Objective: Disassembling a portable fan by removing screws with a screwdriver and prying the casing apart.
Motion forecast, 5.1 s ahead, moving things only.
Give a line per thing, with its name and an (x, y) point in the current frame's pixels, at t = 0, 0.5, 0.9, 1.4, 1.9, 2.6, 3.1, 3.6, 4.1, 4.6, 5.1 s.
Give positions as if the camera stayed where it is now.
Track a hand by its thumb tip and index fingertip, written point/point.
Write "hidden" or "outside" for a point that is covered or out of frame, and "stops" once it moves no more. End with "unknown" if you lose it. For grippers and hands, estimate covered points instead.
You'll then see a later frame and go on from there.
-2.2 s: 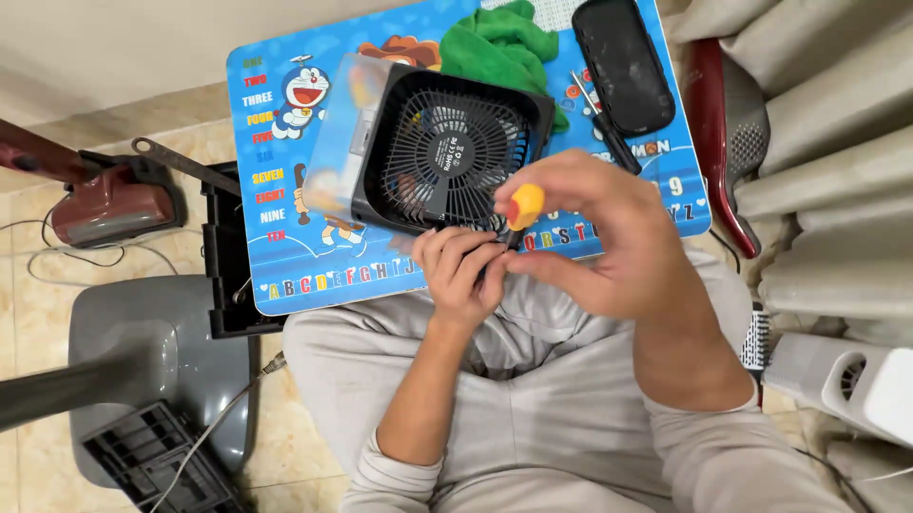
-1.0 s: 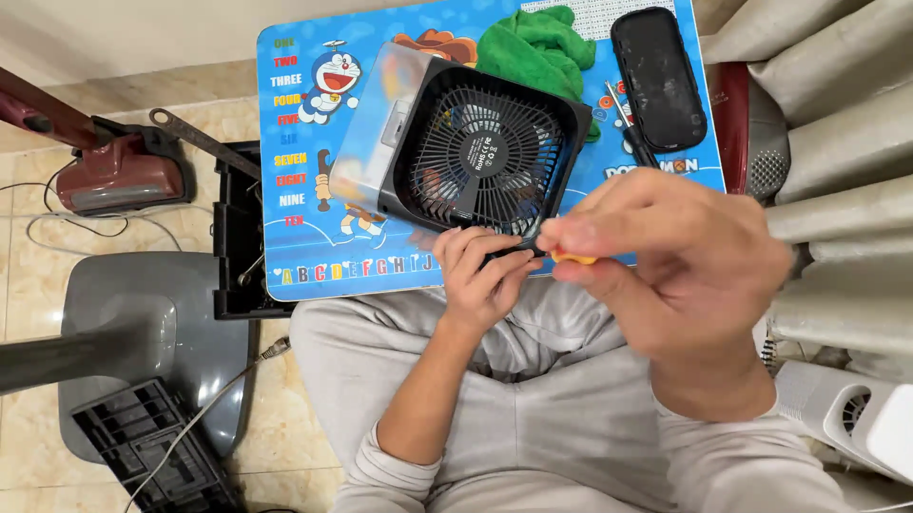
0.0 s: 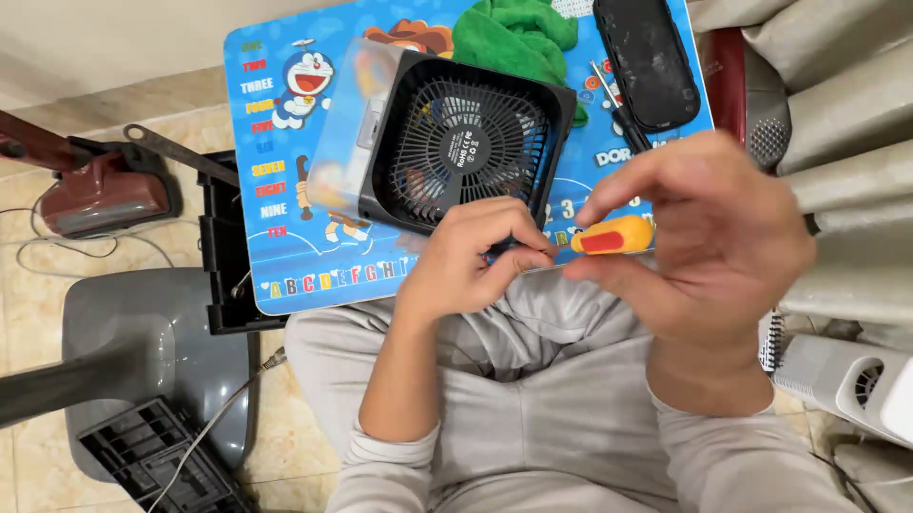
yellow and red screwdriver: (605, 238) (599, 246) (572, 246) (564, 220) (580, 238) (564, 270) (563, 237) (541, 238) (545, 254) (561, 229) (542, 203)
left hand: (545, 263)/(539, 258) (548, 267)/(533, 254) (532, 265)/(520, 254) (525, 263)/(524, 243) (529, 262)/(522, 245) (528, 262)/(513, 254) (539, 261)/(514, 252) (527, 261)/(509, 250) (526, 268)/(519, 250) (531, 262)/(526, 238) (534, 262)/(506, 251)
right hand: (572, 268)/(678, 165) (548, 259)/(552, 227) (524, 272)/(529, 215) (538, 243)/(517, 223) (523, 263)/(536, 237) (546, 266)/(515, 251) (535, 258)/(537, 243) (516, 269)/(513, 243) (559, 254)/(523, 248) (541, 254)/(535, 248) (521, 249)/(523, 222)

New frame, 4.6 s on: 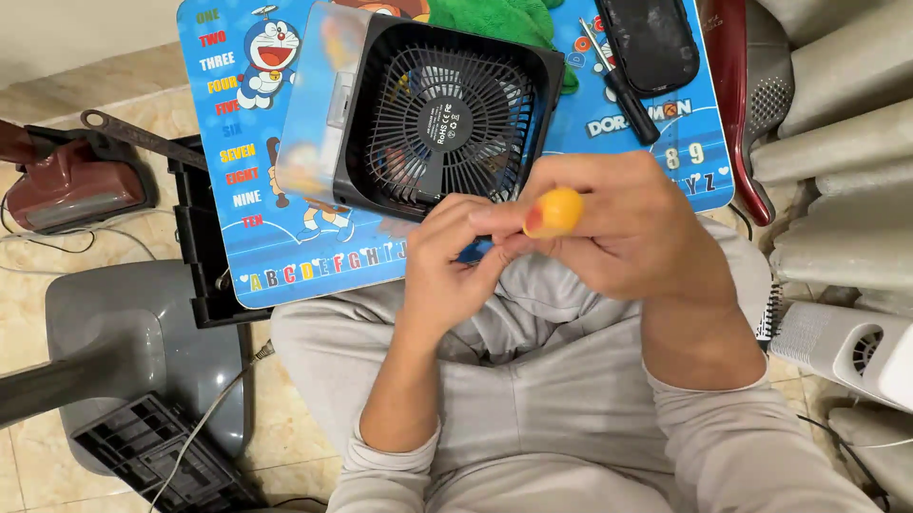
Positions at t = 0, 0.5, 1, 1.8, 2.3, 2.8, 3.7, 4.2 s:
yellow and red screwdriver: (552, 214) (531, 186) (664, 158) (603, 203) (569, 207) (568, 200) (549, 221) (578, 195)
left hand: (522, 247)/(516, 223) (525, 248)/(495, 237) (511, 241)/(508, 223) (518, 249)/(511, 243) (516, 243)/(511, 229) stops
right hand: (531, 241)/(524, 236) (510, 237)/(511, 208) (570, 219)/(555, 182) (542, 239)/(525, 226) (530, 237)/(518, 225) (514, 241)/(519, 224) (529, 245)/(506, 228) (534, 240)/(518, 223)

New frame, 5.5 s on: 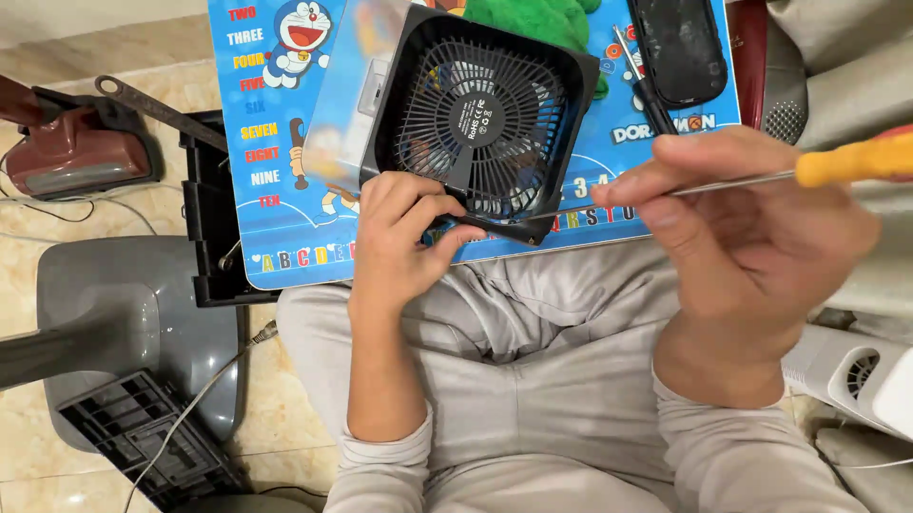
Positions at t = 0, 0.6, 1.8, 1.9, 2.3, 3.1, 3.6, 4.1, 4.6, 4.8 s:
yellow and red screwdriver: (799, 172) (782, 171) (904, 133) outside outside (817, 125) (607, 186) (505, 180) (511, 140) (520, 140)
left hand: (486, 232)/(460, 212) (518, 262)/(534, 238) (641, 188)/(658, 164) (642, 172)/(653, 161) (631, 172)/(643, 156) (486, 224)/(444, 207) (495, 223)/(463, 203) (482, 215)/(476, 207) (484, 210)/(479, 207) (492, 206)/(481, 209)
right hand: (643, 196)/(680, 155) (720, 163)/(760, 123) outside outside outside (812, 144)/(833, 99) (519, 213)/(512, 193) (484, 210)/(477, 182) (486, 196)/(481, 154) (485, 172)/(541, 100)

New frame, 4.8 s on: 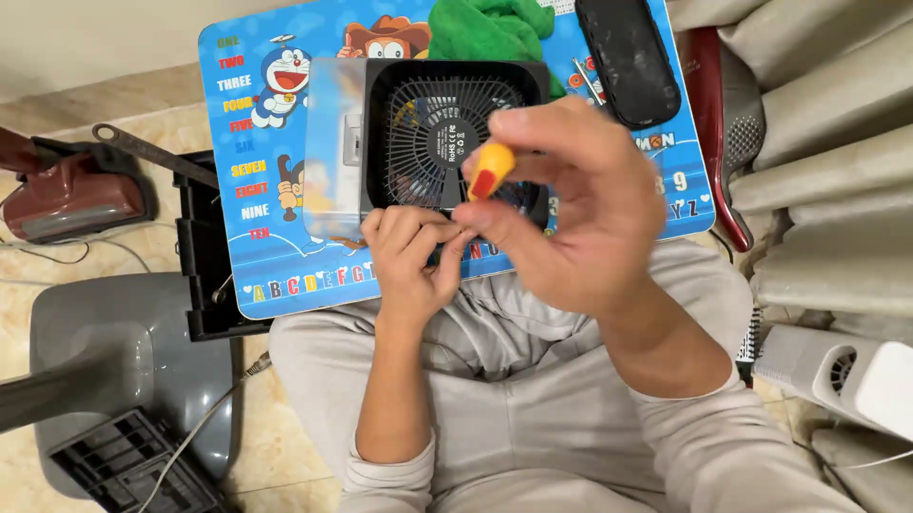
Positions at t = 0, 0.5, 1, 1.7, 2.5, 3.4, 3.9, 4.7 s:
yellow and red screwdriver: (488, 171) (509, 173) (509, 191) (519, 191) (521, 187) (518, 193) (489, 183) (513, 197)
left hand: (473, 230)/(462, 233) (479, 232)/(467, 234) (475, 233)/(469, 237) (476, 231)/(483, 221) (491, 230)/(477, 232) (479, 235)/(473, 217) (474, 239)/(467, 232) (477, 240)/(471, 235)
right hand: (459, 200)/(503, 137) (481, 196)/(541, 164) (475, 228)/(544, 173) (494, 236)/(556, 142) (485, 203)/(539, 181) (467, 230)/(485, 215) (460, 247)/(477, 216) (465, 243)/(472, 215)

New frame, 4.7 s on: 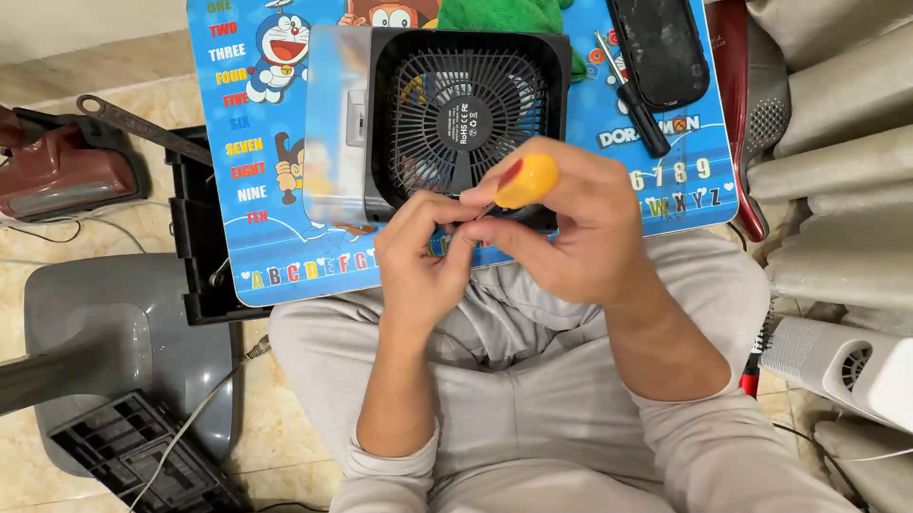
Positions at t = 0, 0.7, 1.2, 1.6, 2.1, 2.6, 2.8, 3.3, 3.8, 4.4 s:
yellow and red screwdriver: (522, 182) (506, 162) (500, 184) (498, 175) (500, 190) (494, 157) (486, 167) (496, 184) (473, 193) (490, 166)
left hand: (481, 226)/(475, 221) (483, 229)/(474, 210) (483, 227)/(469, 218) (485, 228)/(476, 199) (478, 229)/(468, 225) (488, 210)/(481, 213) (491, 211)/(479, 221) (478, 231)/(466, 230) (478, 231)/(468, 210) (470, 212)/(481, 215)
right hand: (469, 231)/(477, 201) (492, 211)/(477, 197) (473, 228)/(488, 215) (491, 213)/(473, 198) (469, 228)/(478, 208) (484, 196)/(465, 207) (485, 201)/(458, 202) (469, 225)/(490, 212) (460, 228)/(483, 223) (475, 198)/(475, 217)

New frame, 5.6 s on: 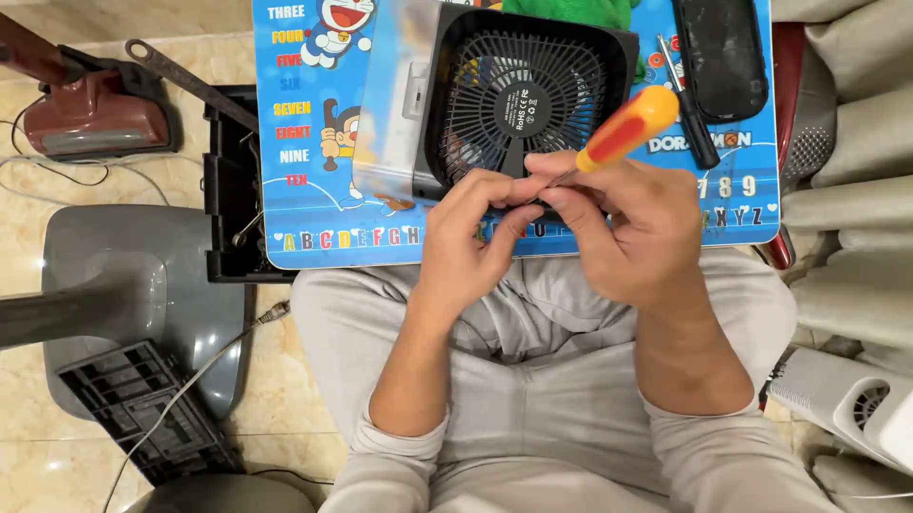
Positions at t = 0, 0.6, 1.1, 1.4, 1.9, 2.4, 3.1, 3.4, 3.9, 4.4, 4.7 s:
yellow and red screwdriver: (613, 140) (627, 157) (635, 148) (619, 169) (626, 188) (672, 160) (806, 115) (790, 120) (668, 199) (616, 220) (572, 222)
left hand: (535, 214)/(529, 190) (538, 213)/(531, 199) (539, 214)/(531, 196) (531, 219)/(530, 201) (531, 221)/(530, 199) (544, 220)/(531, 201) (481, 180)/(474, 159) (450, 181)/(433, 161) (430, 179)/(424, 168) (440, 220)/(431, 192) (459, 242)/(455, 219)
right hand: (556, 194)/(540, 161) (542, 197)/(540, 175) (561, 198)/(548, 176) (538, 217)/(541, 180) (564, 212)/(540, 175) (584, 193)/(562, 145) (648, 168)/(697, 129) (617, 168)/(642, 148) (532, 199)/(537, 199) (509, 219)/(510, 201) (482, 227)/(466, 202)

